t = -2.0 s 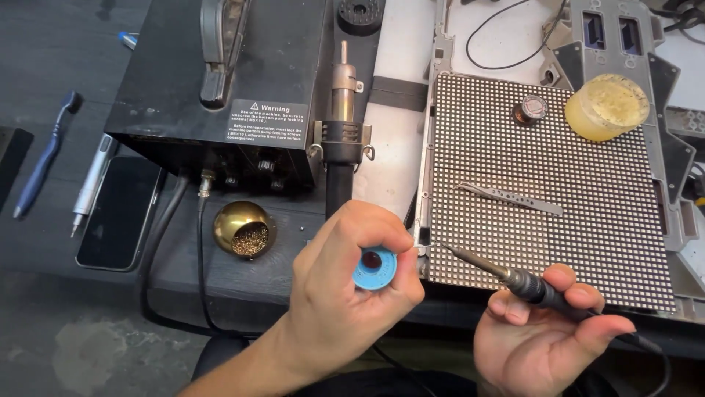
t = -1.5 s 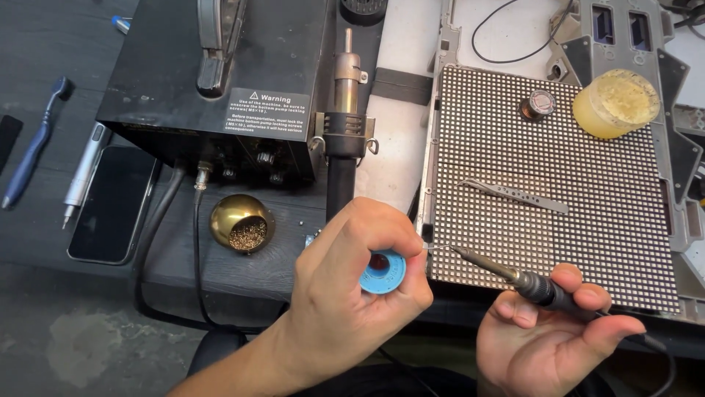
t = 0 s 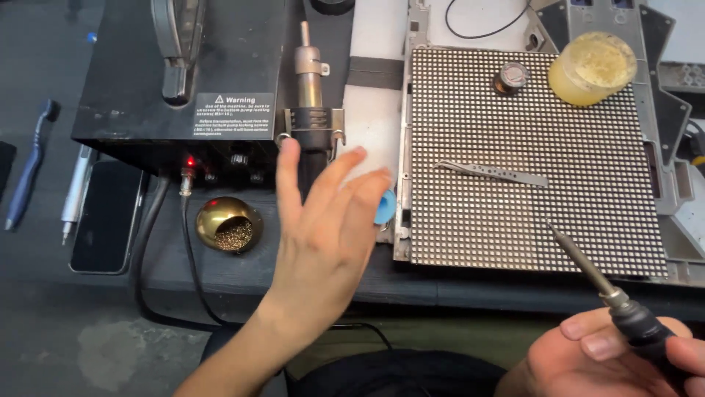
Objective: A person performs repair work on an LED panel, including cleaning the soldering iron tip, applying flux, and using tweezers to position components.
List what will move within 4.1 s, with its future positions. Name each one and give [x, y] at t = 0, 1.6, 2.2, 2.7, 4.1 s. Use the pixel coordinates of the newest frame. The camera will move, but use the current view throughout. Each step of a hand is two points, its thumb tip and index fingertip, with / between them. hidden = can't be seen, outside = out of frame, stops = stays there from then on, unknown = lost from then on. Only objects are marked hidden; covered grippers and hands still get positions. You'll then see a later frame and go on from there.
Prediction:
soldering iron: [628, 315] [520, 353] [479, 369] [479, 368] [471, 356]
blue solder wire spool: [383, 206] [383, 160] stops
metal tweezers: [491, 173] [374, 198] [393, 247] [392, 248] [402, 250]
left hand: [359, 197]/[383, 184] [390, 199]/[391, 187] [412, 233]/[412, 218] [404, 226]/[408, 220] [408, 228]/[407, 213]
right hand: outside/[687, 354] [501, 391]/outside [478, 385]/outside [473, 391]/outside [484, 396]/[476, 379]

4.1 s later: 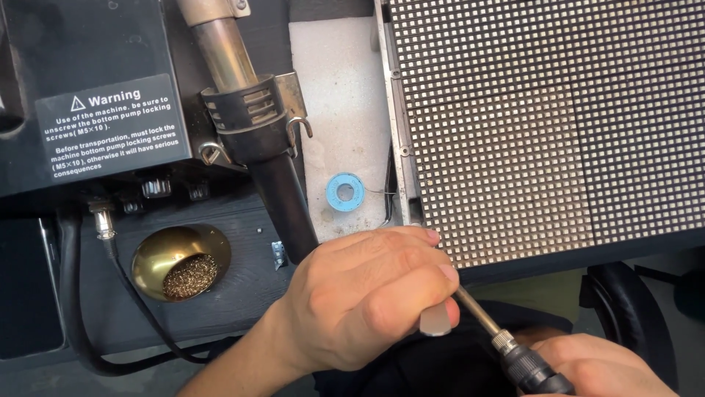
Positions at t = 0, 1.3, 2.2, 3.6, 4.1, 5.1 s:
left hand: [451, 315]/[441, 278] [453, 311]/[449, 280] [459, 307]/[450, 279] stops
right hand: outside/[525, 384] [688, 380]/outside [503, 393]/outside [502, 390]/outside [499, 388]/outside outside/[517, 392]

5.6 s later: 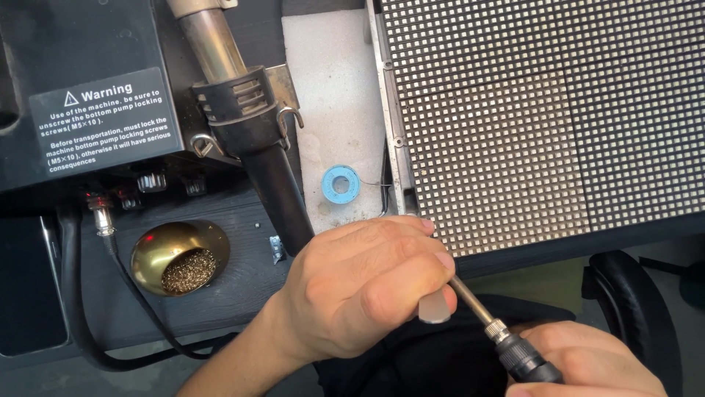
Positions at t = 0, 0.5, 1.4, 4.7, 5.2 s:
metal tweezers: [434, 305] [436, 306] [436, 305] [193, 349] [193, 349]
brass ball tip cleaner: [180, 258] [180, 258] [180, 258] [180, 258] [97, 367]
left hand: [449, 298]/[438, 268] [452, 295]/[440, 270] [451, 297]/[443, 270] [151, 354]/[5, 371] [178, 336]/[42, 327]

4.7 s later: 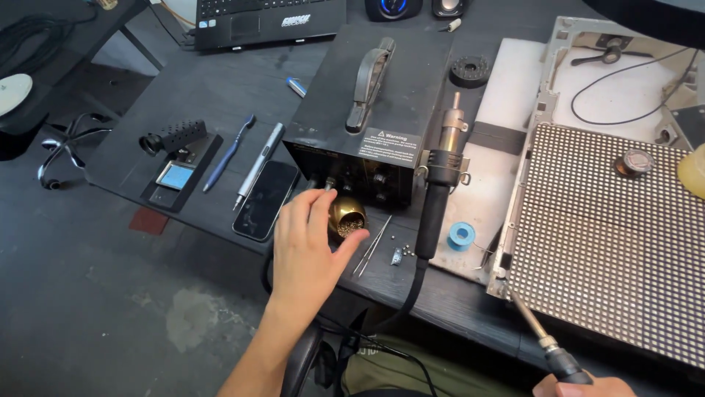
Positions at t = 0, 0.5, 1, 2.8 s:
soldering iron: hidden hidden [517, 354] [613, 344]
brass ball tip cleaner: [347, 217] [350, 222] [382, 236] [345, 231]
left hand: [365, 232]/[336, 198] [362, 242]/[342, 196] [395, 255]/[367, 214] [360, 252]/[345, 208]

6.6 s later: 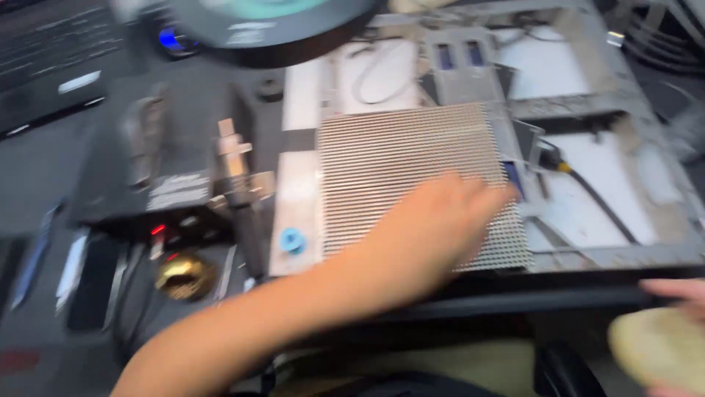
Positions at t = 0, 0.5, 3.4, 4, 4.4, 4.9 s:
yellow flux jar: [659, 347] outside hidden hidden hidden hidden
left hand: [471, 225]/[505, 200] [662, 353]/[703, 338] [360, 290]/[316, 217] [348, 289]/[322, 229] stops
right hand: outside/[628, 314] outside/[627, 342] unknown

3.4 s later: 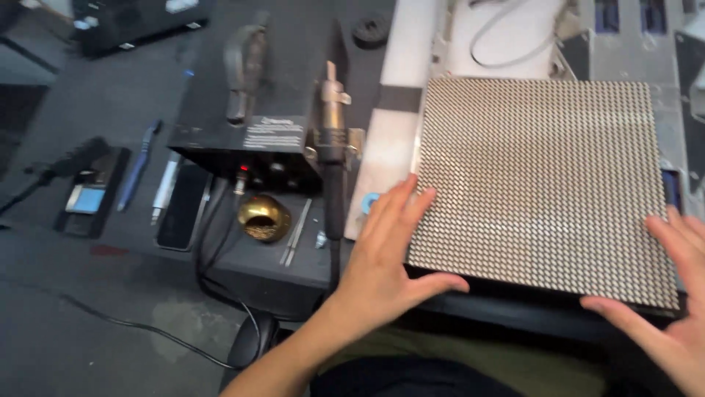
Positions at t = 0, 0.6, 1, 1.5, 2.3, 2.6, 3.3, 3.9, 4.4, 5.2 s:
left hand: [463, 286]/[432, 193] [453, 284]/[436, 209] [450, 285]/[433, 213] [452, 286]/[431, 213] [462, 272]/[447, 199] [463, 272]/[451, 200] [468, 275]/[451, 201] [454, 281]/[433, 202] [451, 283]/[429, 207] [460, 285]/[438, 207]

